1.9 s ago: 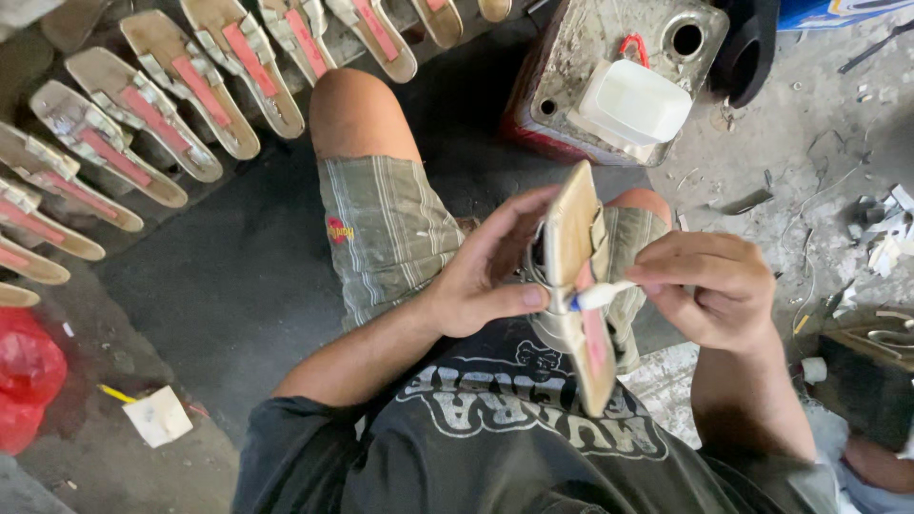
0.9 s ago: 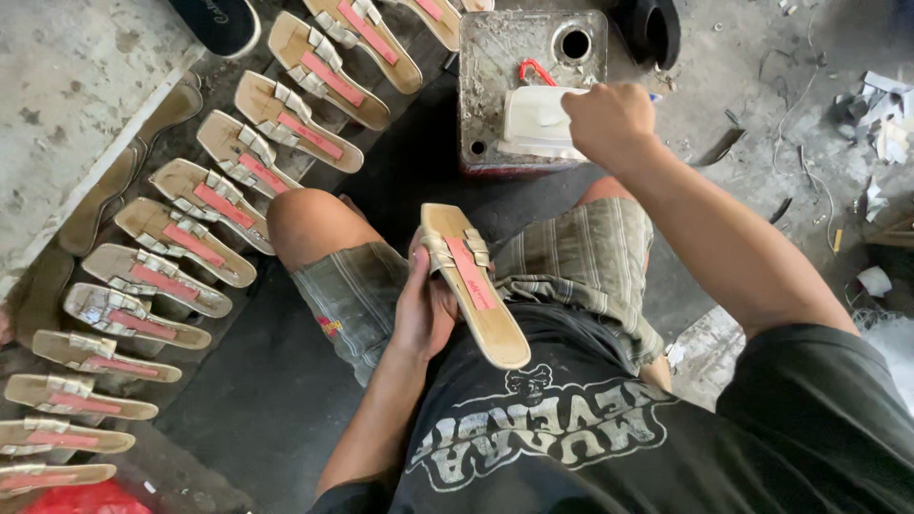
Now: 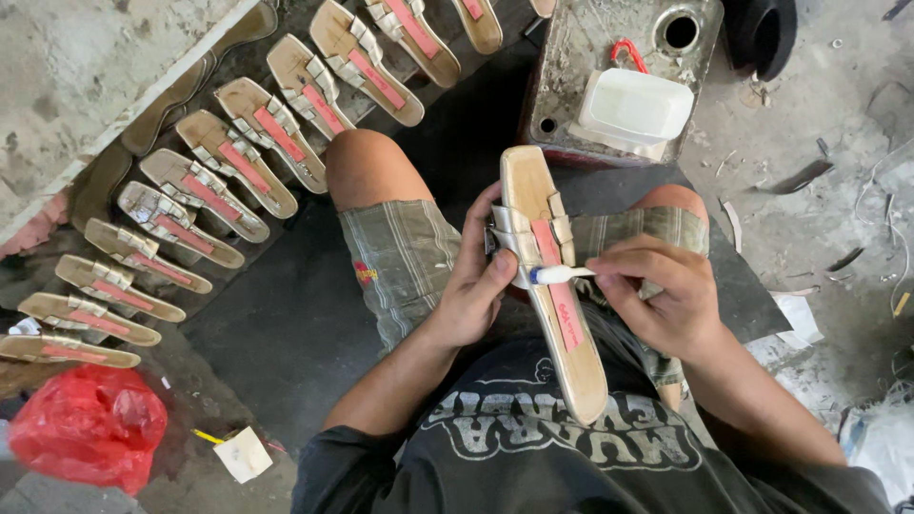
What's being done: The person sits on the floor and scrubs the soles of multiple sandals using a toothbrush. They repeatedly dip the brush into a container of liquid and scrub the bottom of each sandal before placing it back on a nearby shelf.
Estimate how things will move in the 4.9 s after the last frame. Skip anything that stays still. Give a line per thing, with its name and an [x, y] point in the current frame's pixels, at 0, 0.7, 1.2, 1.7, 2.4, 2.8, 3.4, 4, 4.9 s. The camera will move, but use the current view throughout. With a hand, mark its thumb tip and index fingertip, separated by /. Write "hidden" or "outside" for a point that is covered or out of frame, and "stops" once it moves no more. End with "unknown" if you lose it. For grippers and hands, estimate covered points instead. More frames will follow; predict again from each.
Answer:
white and blue toothbrush: [588, 271] [601, 273] [600, 265] [602, 276] [610, 284] [660, 350] [672, 114] [707, 137] [577, 272]
cream sandal with pink strip on sole: [551, 283] [560, 287] [559, 285] [551, 274] [548, 265] [553, 231] [516, 194] [493, 205] [528, 240]
left hand: [508, 257]/[506, 188] [514, 255]/[510, 191] [522, 264]/[510, 190] [509, 249]/[493, 185] [493, 232]/[481, 176] [487, 196]/[483, 158] [547, 237]/[511, 185] [526, 224]/[486, 178] [538, 238]/[506, 227]
right hand: [600, 268]/[596, 261] [612, 268]/[611, 258] [621, 267]/[614, 258] [621, 278]/[616, 267] [621, 283]/[624, 276] [605, 307]/[636, 289] [682, 128]/[682, 108] [718, 134]/[706, 130] [587, 276]/[577, 266]

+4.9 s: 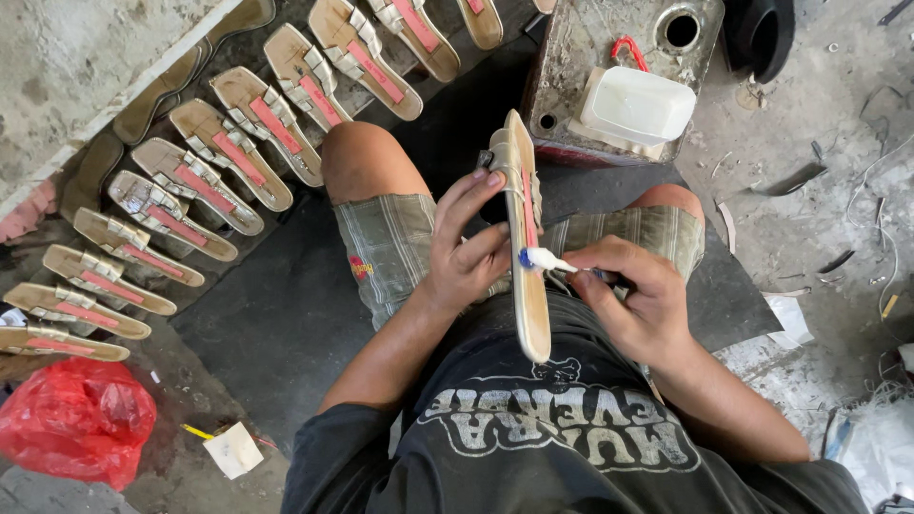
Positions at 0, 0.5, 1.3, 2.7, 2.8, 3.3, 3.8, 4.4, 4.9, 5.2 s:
white and blue toothbrush: [574, 268] [578, 288] [599, 229] [611, 218] [606, 230] [611, 239] [573, 254] [679, 90] [631, 210] [583, 225]
cream sandal with pink strip on sole: [526, 236] [518, 215] [558, 227] [546, 234] [545, 231] [548, 246] [514, 210] [515, 211] [527, 187] [538, 190]
left hand: [535, 234]/[505, 222] [530, 217]/[505, 194] [557, 288]/[541, 187] [525, 270]/[531, 161] [526, 266]/[529, 158] [520, 274]/[541, 177] [482, 203]/[503, 154] [475, 201]/[516, 183] [495, 192]/[518, 160] [510, 202]/[524, 163]
right hand: [584, 273]/[574, 262] [583, 295]/[581, 282] [594, 234]/[601, 224] [614, 221]/[621, 212] [606, 232]/[612, 224] [617, 224]/[618, 224] [582, 257]/[572, 247] [655, 102]/[652, 99] [636, 218]/[632, 200] [589, 235]/[588, 222]

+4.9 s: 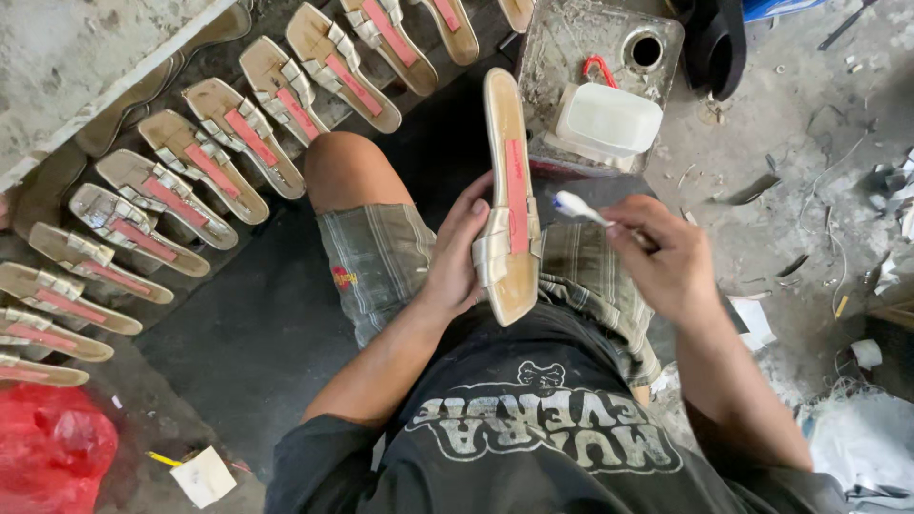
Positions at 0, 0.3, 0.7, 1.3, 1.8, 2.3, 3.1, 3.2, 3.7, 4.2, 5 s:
white and blue toothbrush: [608, 223] [565, 236] [570, 248] [558, 260] [557, 267] [592, 187] [580, 197] [581, 181] [501, 166] [520, 158] [595, 162]
cream sandal with pink strip on sole: [510, 200] [521, 203] [522, 210] [521, 201] [521, 204] [525, 228] [498, 191] [497, 170] [396, 198] outside outside
left hand: [480, 204]/[500, 174] [496, 214]/[508, 177] [498, 222]/[512, 184] [488, 207]/[509, 175] [487, 207]/[512, 177] [488, 218]/[521, 198] [530, 272]/[500, 193] [528, 309]/[508, 227] [406, 262]/[262, 184] outside outside
right hand: [613, 230]/[609, 213] [570, 246]/[569, 233] [579, 250]/[575, 238] [571, 264]/[567, 256] [571, 271]/[566, 261] [601, 198]/[599, 188] [593, 176]/[555, 161] [590, 166]/[560, 145] [503, 159]/[473, 131] [499, 183]/[507, 169] [559, 170]/[561, 162]

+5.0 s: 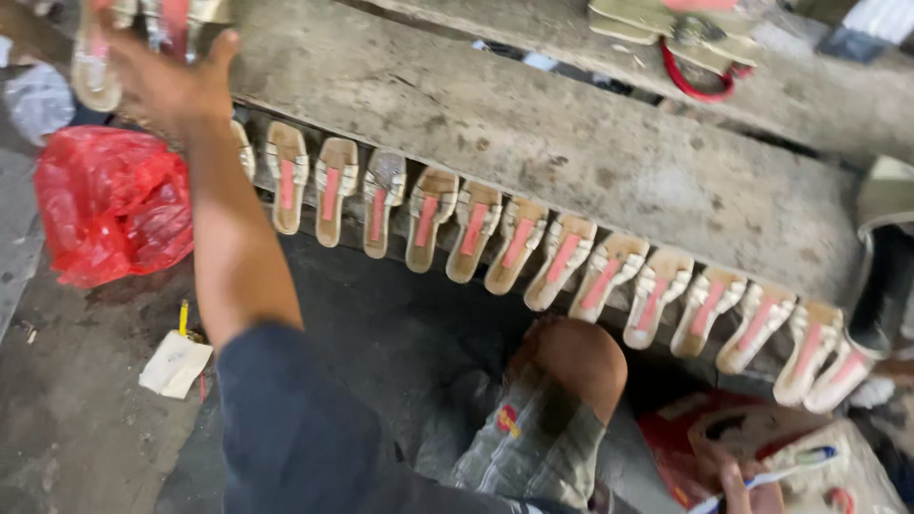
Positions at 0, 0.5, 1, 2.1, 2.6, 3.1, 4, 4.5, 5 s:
white and blue toothbrush: [761, 480] [704, 499] outside outside [788, 505] outside outside outside outside
cream sandal with black insole and pink strip on sole: [885, 264] [885, 264] [889, 365] [723, 511] outside outside outside outside outside
left hand: [223, 38]/[86, 4] [757, 323]/[733, 333] [735, 396]/[728, 405] [644, 412]/[647, 416] [684, 490]/[692, 408] [697, 513]/[734, 481] outside/[756, 513] outside outside/[774, 505]
right hand: [730, 456]/[726, 448] [676, 482]/[684, 488] [727, 500]/[733, 508] outside [782, 513]/[775, 499] outside outside outside outside

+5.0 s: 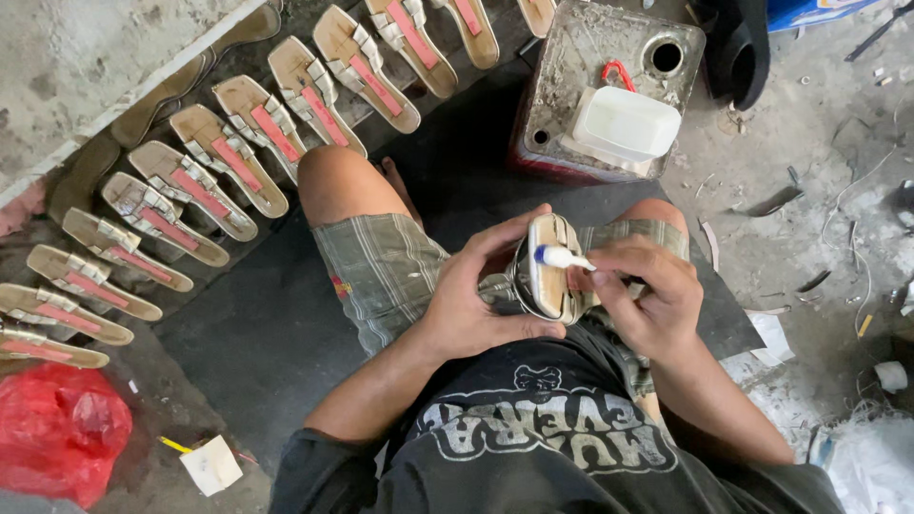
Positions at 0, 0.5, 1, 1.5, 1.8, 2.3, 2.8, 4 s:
white and blue toothbrush: [591, 267] [595, 275] [617, 285] [565, 229] [620, 189] [668, 127] [580, 256] [585, 289]
cream sandal with black insole and pink strip on sole: [550, 268] [565, 288] [561, 296] [517, 286] [497, 269] [505, 274] [545, 289] [544, 296]
left hand: [556, 335]/[535, 217] [546, 333]/[524, 210] [535, 323]/[529, 207] [461, 222]/[501, 183] [439, 206]/[502, 204] [461, 224]/[491, 197] [512, 253]/[515, 193] [497, 251]/[497, 195]
right hand: [598, 270]/[597, 259] [607, 272]/[605, 267] [624, 278]/[620, 270] [586, 239]/[579, 222] [636, 202]/[626, 189] [673, 139]/[667, 130] [592, 260]/[591, 250] [598, 283]/[599, 274]

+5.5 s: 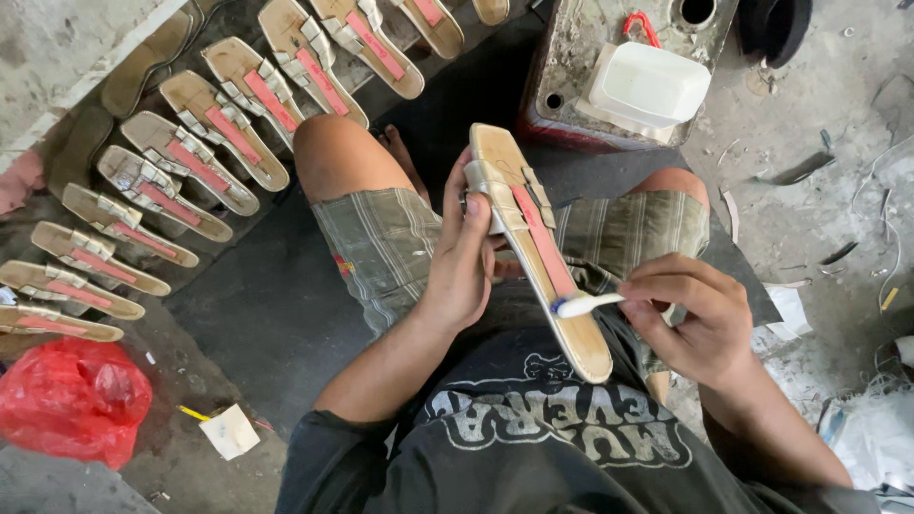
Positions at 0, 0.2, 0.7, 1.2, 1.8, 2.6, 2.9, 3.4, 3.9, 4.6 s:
white and blue toothbrush: [614, 298] [638, 336] [701, 203] [690, 57] [658, 197] [582, 264] [584, 277] [591, 256] [611, 193] [625, 199]
cream sandal with black insole and pink strip on sole: [537, 251] [535, 222] [578, 184] [498, 189] [509, 212] [526, 217] [521, 204] [540, 193] [564, 223] [565, 229]
left hand: [470, 200]/[474, 158] [464, 173]/[496, 152] [553, 229]/[516, 154] [528, 238]/[481, 173] [523, 208]/[496, 183] [528, 209]/[503, 195] [523, 203]/[497, 176] [551, 239]/[522, 161] [557, 298]/[545, 184] [552, 311]/[542, 173]
right hand: [623, 302]/[630, 282] [596, 331]/[630, 293] [651, 200]/[669, 190] [678, 77]/[669, 68] [672, 207]/[665, 188] [591, 266]/[586, 256] [589, 279]/[589, 270] [600, 259]/[599, 249] [621, 202]/[625, 194] [632, 202]/[642, 194]

